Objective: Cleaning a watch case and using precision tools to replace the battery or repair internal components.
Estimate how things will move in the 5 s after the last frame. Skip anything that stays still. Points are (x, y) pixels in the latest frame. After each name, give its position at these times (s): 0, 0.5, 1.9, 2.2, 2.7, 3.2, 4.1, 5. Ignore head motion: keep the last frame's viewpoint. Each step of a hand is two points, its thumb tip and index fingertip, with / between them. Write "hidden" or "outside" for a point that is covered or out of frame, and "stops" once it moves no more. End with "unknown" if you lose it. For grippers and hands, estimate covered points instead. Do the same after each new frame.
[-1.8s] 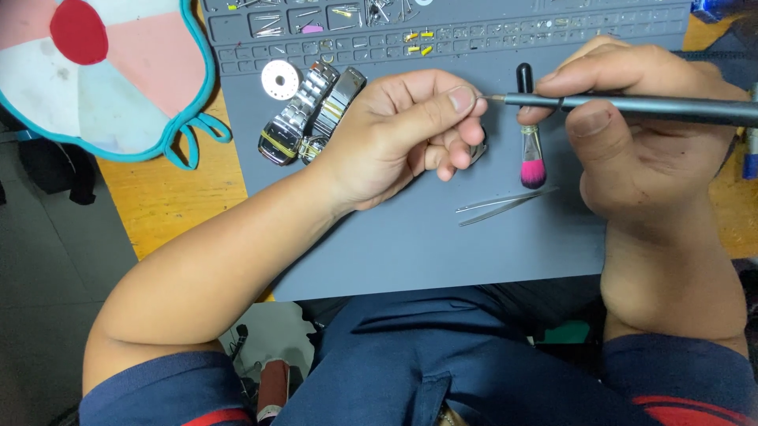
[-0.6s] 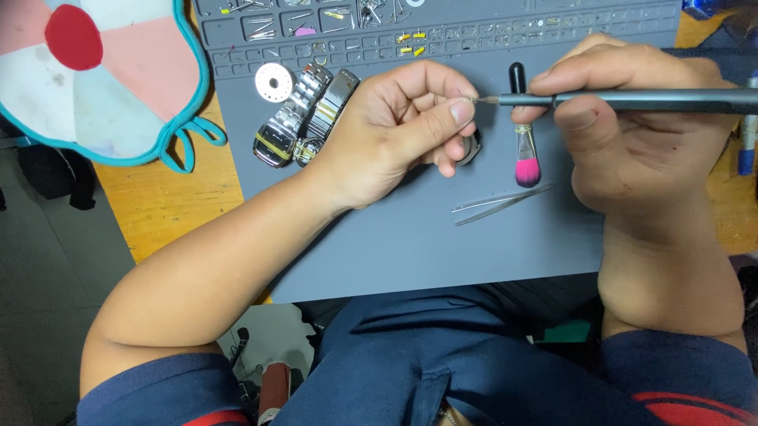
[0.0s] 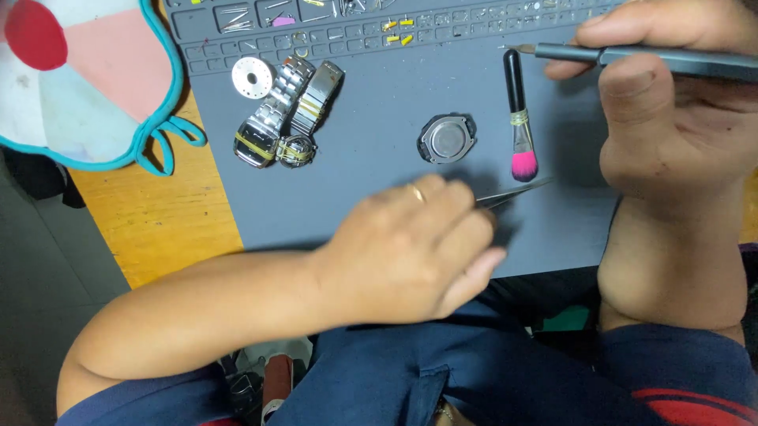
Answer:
gray precision screwdriver: (649, 60) (616, 74) (585, 126) (585, 125) (575, 128) (556, 98) (544, 139) (555, 143)
round black watch case with steel back: (447, 138) (454, 130) (456, 122) (455, 121) (456, 122) (463, 134) (459, 164) (457, 149)
left hand: (499, 252)/(463, 243) (465, 198)/(464, 145) (467, 181)/(470, 140) (465, 178)/(469, 139) (455, 183)/(466, 137) (464, 202)/(476, 150) (456, 222)/(473, 170) (455, 211)/(473, 158)
right hand: (625, 62)/(589, 30) (593, 88)/(570, 50) (490, 119)/(496, 111) (492, 117)/(495, 109) (488, 135)/(492, 112) (464, 115)/(501, 102) (522, 131)/(623, 79) (519, 171)/(601, 133)

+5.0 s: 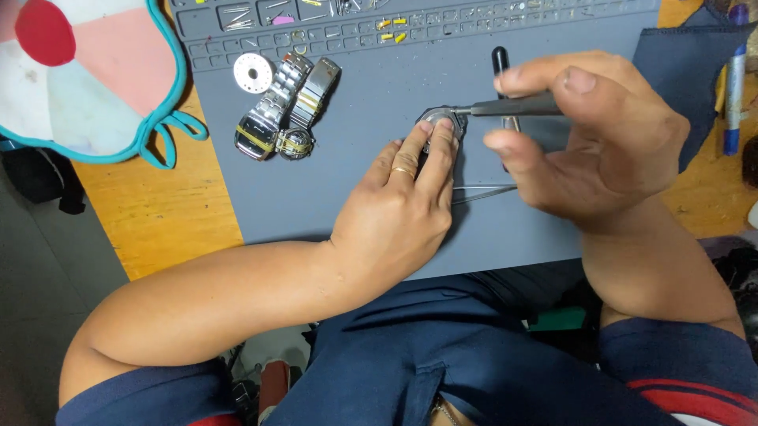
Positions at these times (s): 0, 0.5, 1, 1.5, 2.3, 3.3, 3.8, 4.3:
gray precision screwdriver: (527, 105) (522, 95) (522, 96) (521, 106) (522, 117) (587, 37) (555, 7) (539, 6)
left hand: (441, 190)/(457, 139) (442, 190)/(456, 139) (444, 189)/(454, 138) (441, 189)/(455, 138) (439, 200)/(457, 146) (453, 188)/(456, 145) (444, 165)/(447, 149) (469, 165)/(464, 149)
right hand: (496, 138)/(567, 88) (510, 104)/(580, 73) (516, 121)/(593, 66) (486, 114)/(575, 84) (485, 142)/(580, 91) (557, 25)/outside outside outside

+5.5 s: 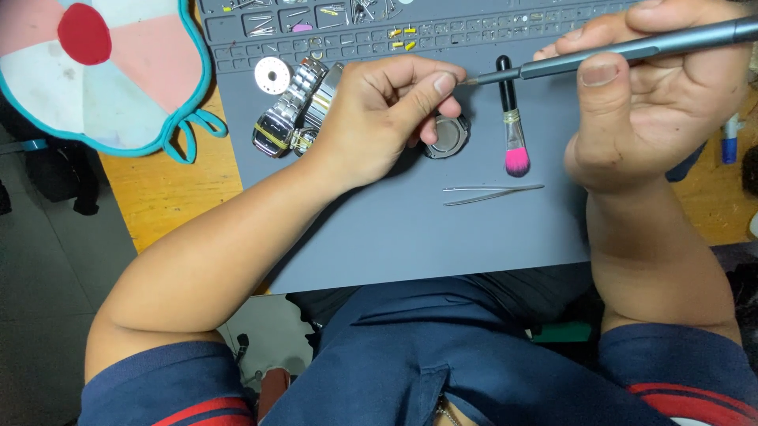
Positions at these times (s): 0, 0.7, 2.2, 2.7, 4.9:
gray precision screwdriver: (616, 54) (607, 70) (588, 122) (592, 113) (591, 75)
round black watch case with steel back: (445, 135) (445, 135) (445, 135) (445, 135) (449, 115)
left hand: (447, 82)/(465, 78) (415, 42)/(411, 102) (434, 67)/(439, 83) (421, 56)/(468, 112) (440, 123)/(445, 125)
right hand: (595, 55)/(637, 17) (611, 65)/(643, 28) (561, 130)/(624, 110) (566, 122)/(628, 100) (604, 82)/(612, 65)

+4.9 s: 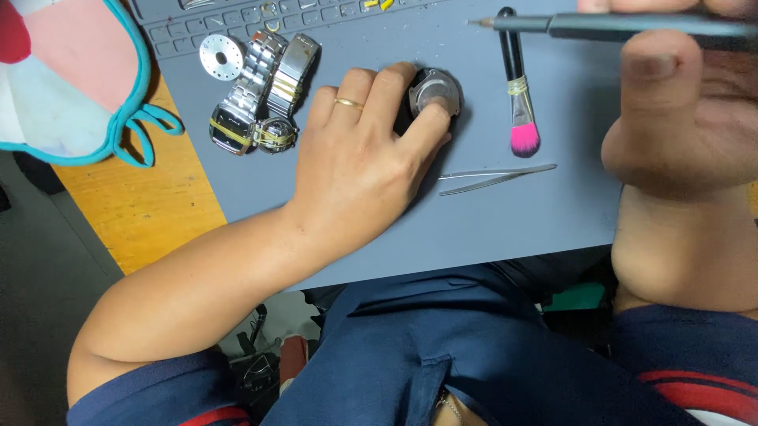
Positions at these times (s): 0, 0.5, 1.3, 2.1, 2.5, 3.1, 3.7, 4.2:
gray precision screwdriver: (628, 27) (597, 98) (557, 114) (519, 119) (520, 112) (510, 118) (509, 122) (496, 130)
round black watch case with steel back: (435, 96) (433, 95) (431, 97) (428, 100) (428, 106) stops
left hand: (424, 106)/(432, 109) (421, 146)/(441, 99) (421, 155)/(439, 98) (419, 155)/(437, 102) (421, 160)/(436, 108) (421, 159)/(436, 106) (423, 155)/(439, 106) (425, 153)/(437, 110)
right hand: (646, 37)/(658, 10) (530, 106)/(545, 76) (498, 114)/(533, 85) (486, 130)/(541, 75) (497, 124)/(559, 74) (489, 137)/(548, 75) (496, 148)/(536, 79) (500, 131)/(515, 103)

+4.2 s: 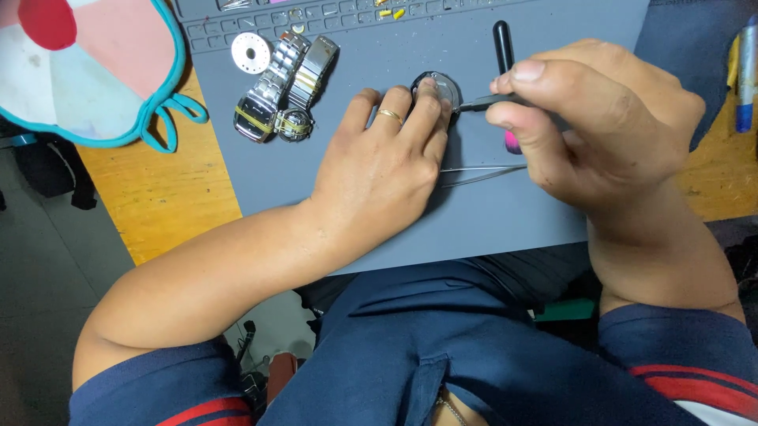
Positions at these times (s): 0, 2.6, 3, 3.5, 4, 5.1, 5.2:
gray precision screwdriver: (497, 102) outside (602, 24) (606, 28) (612, 27) (602, 18) (603, 13)
left hand: (433, 135)/(444, 99) (418, 49)/outside (415, 42)/(451, 53) (419, 43)/(436, 54) (421, 48)/(437, 53) (408, 46)/(429, 19) (393, 41)/(390, 51)
right hand: (501, 100)/(512, 80) (665, 7)/outside (677, 32)/outside (672, 37)/outside (663, 34)/outside (679, 2)/outside (682, 2)/outside

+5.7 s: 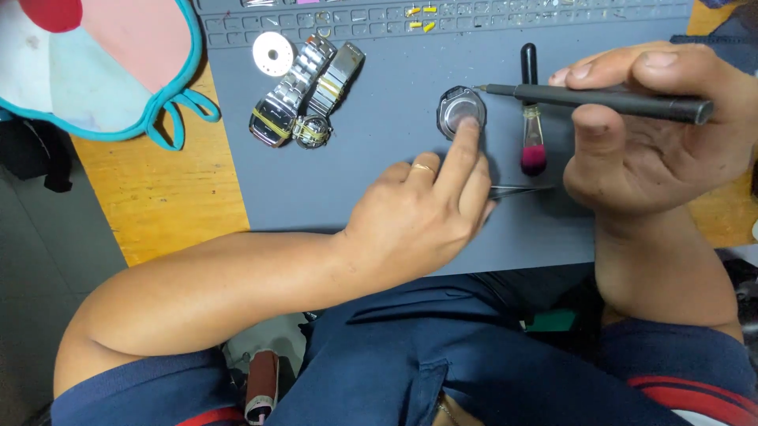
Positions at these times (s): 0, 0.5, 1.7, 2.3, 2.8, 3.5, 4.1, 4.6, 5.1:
gray precision screwdriver: (598, 101) (582, 103) (546, 93) (540, 90) (525, 98) (541, 106) (549, 95) (519, 117) (536, 106)
left hand: (494, 191)/(474, 164) (468, 169)/(478, 121) (460, 174)/(480, 124) (479, 181)/(480, 127) (482, 183)/(481, 127) (482, 193)/(483, 131) stops
right hand: (589, 111)/(650, 72) (566, 116)/(625, 75) (552, 109)/(599, 78) (533, 95)/(586, 51) (514, 95)/(573, 68) (524, 102)/(574, 66) (552, 93)/(604, 42) (508, 121)/(544, 96) (533, 99)/(576, 61)

